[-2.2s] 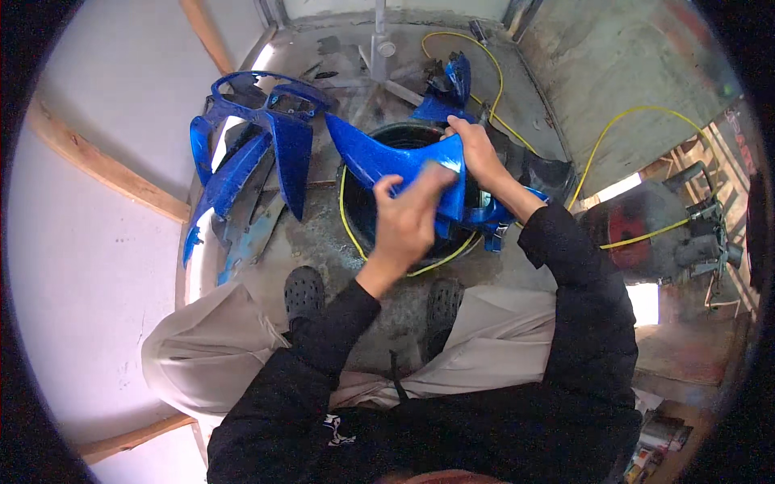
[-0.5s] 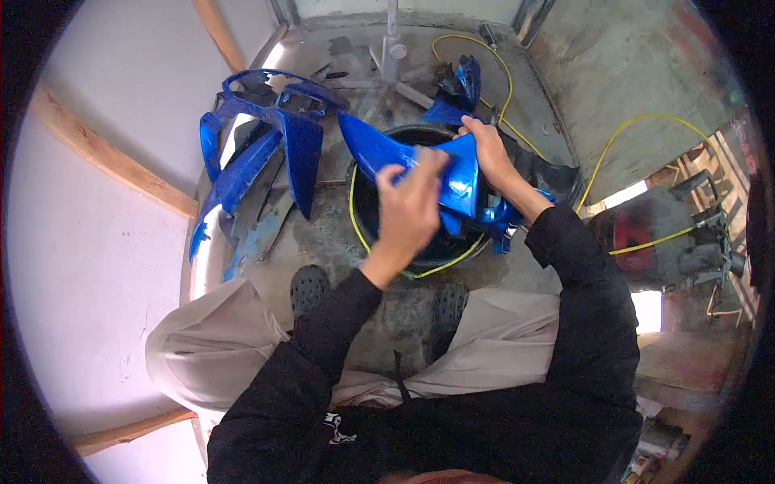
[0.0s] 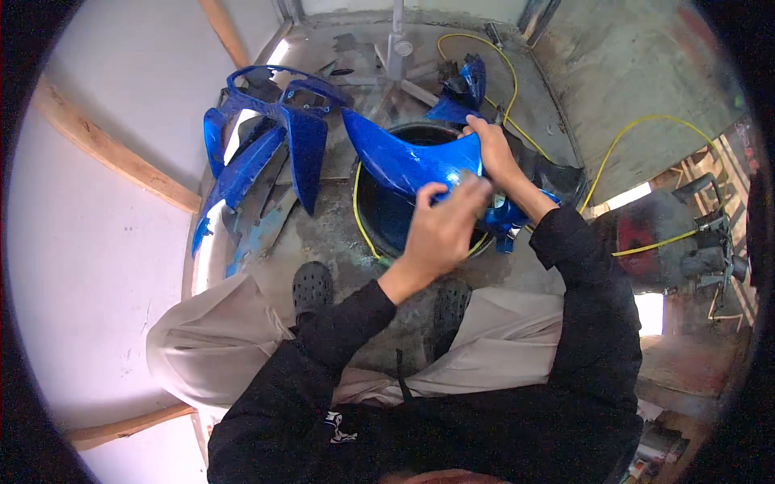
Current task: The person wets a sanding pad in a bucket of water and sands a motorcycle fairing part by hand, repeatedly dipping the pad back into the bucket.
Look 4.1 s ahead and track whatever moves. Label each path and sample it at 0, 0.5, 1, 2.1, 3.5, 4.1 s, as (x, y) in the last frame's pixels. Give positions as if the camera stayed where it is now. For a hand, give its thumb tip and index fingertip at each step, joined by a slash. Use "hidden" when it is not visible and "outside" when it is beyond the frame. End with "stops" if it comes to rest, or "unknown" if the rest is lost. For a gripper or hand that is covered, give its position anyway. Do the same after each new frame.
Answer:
blue motorcycle fairing panel: (424, 165) (420, 162) (441, 177) (419, 153) (428, 159) (426, 156)
sanding pad: (473, 185) (442, 173) (429, 161) (455, 151) (455, 178) (453, 162)
left hand: (465, 203)/(480, 183) (434, 190)/(445, 170) (428, 181)/(437, 160) (456, 171)/(463, 146) (458, 188)/(465, 162) (458, 179)/(463, 152)
right hand: (467, 118)/(464, 136) (466, 123)/(460, 128) (467, 119)/(465, 144) (474, 118)/(468, 141) (472, 141)/(467, 134) (471, 141)/(467, 136)

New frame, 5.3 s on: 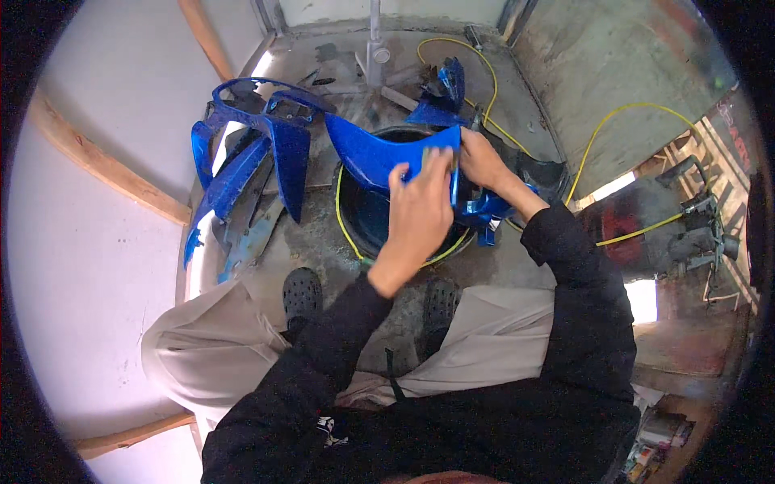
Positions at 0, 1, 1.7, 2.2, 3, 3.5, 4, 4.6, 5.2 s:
blue motorcycle fairing panel: (409, 155) (411, 162) (411, 160) (405, 159) (414, 160) (407, 161) (431, 175) (415, 162) (434, 176)
sanding pad: (437, 156) (438, 187) (431, 178) (417, 175) (438, 175) (436, 175) (414, 158) (363, 133) (416, 158)
left hand: (441, 178)/(445, 149) (424, 196)/(436, 175) (411, 182)/(423, 162) (405, 183)/(416, 165) (429, 189)/(440, 167) (430, 192)/(445, 172) (398, 171)/(407, 149) (379, 145)/(382, 129) (401, 174)/(409, 154)

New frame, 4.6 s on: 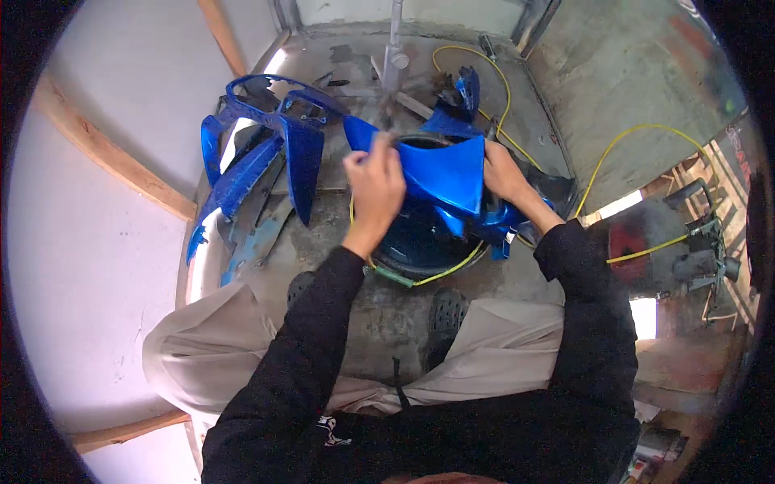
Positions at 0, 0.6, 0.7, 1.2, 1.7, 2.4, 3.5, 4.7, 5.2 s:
blue motorcycle fairing panel: (434, 173) (452, 188) (419, 177) (430, 175) (439, 175) (441, 183) (429, 173) (436, 174) (436, 177)
sanding pad: (386, 140) (439, 170) (360, 140) (381, 140) (415, 149) (429, 160) (463, 199) (388, 145) (396, 141)
left hand: (402, 154)/(406, 138) (423, 185)/(433, 166) (380, 157)/(381, 140) (394, 159)/(398, 139) (410, 170)/(417, 149) (416, 181)/(426, 161) (447, 213)/(464, 195) (392, 164)/(391, 145) (399, 151)/(394, 134)

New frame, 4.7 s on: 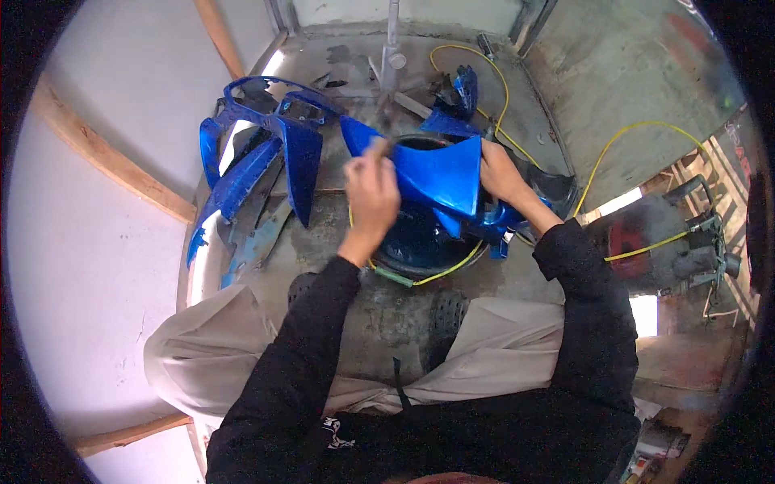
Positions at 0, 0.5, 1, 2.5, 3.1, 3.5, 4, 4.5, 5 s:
blue motorcycle fairing panel: (431, 173) (431, 176) (412, 162) (419, 178) (429, 178) (431, 178) (421, 169) stops
sanding pad: (381, 145) (389, 140) (433, 174) (371, 154) (401, 167) (406, 167) (435, 184) (459, 201) (461, 199)
left hand: (386, 164)/(384, 144) (392, 151)/(387, 133) (425, 189)/(428, 163) (382, 175)/(386, 155) (400, 186)/(404, 166) (406, 188)/(411, 165) (428, 204)/(438, 182) (445, 213)/(457, 191) (446, 215)/(462, 194)

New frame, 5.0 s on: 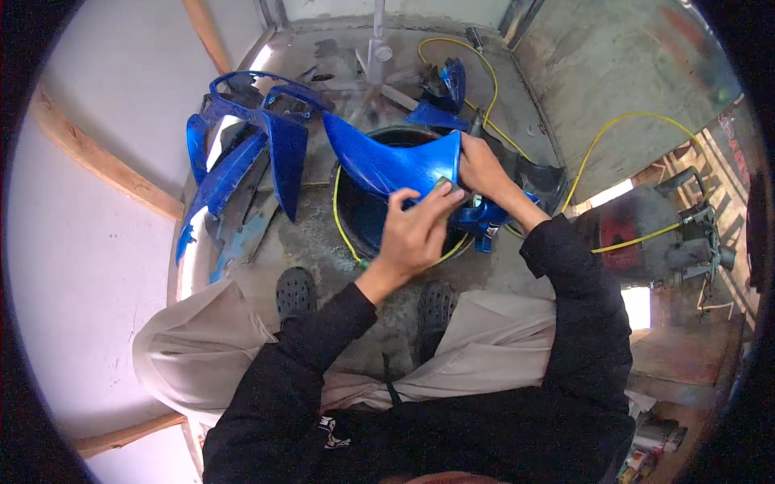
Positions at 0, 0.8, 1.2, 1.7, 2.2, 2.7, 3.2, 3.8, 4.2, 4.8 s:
blue motorcycle fairing panel: (409, 166) (424, 171) (421, 172) (409, 165) (421, 162) (436, 142) (453, 150) (422, 146) (430, 147) (421, 145)
sanding pad: (448, 190) (405, 159) (393, 155) (435, 188) (337, 162) (386, 201) (400, 209) hidden hidden (380, 207)
left hand: (434, 207)/(449, 185) (409, 177)/(409, 153) (395, 174)/(399, 154) (421, 198)/(430, 178) (318, 149)/(324, 142) (379, 207)/(383, 190) (384, 210)/(385, 203) (379, 191)/(379, 178) (376, 187)/(377, 178) (376, 196)/(375, 187)
right hand: (453, 144)/(448, 139) (464, 123)/(456, 151) (458, 122)/(457, 151) (463, 122)/(463, 144) (469, 113)/(468, 143) (493, 105)/(488, 136) (490, 108)/(486, 133) (477, 105)/(475, 136) (478, 109)/(474, 137) (471, 106)/(467, 135)

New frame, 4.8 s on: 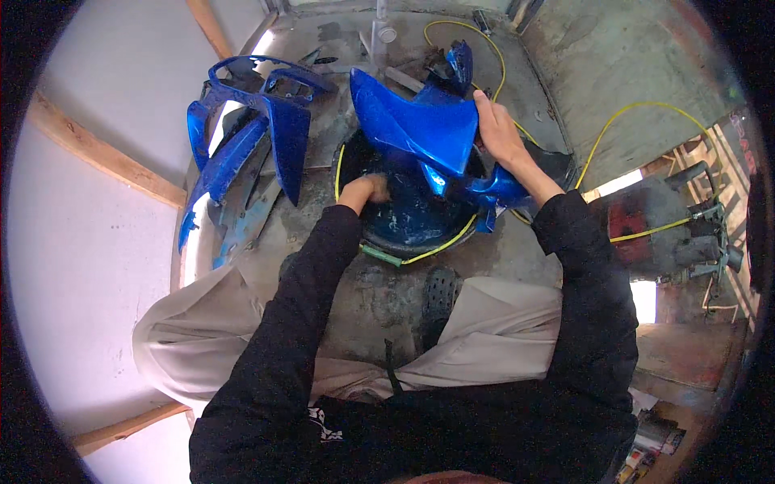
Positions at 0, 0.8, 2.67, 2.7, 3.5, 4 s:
blue motorcycle fairing panel: (425, 128) (415, 130) (422, 131) (421, 131) (421, 132) (399, 129)
sanding pad: (384, 191) (381, 193) (364, 65) (358, 64) (394, 197) (380, 209)
left hand: (380, 181)/(379, 171) (382, 188)/(382, 189) (351, 60)/(377, 54) (346, 62)/(371, 54) (378, 193)/(379, 184) (389, 202)/(394, 201)

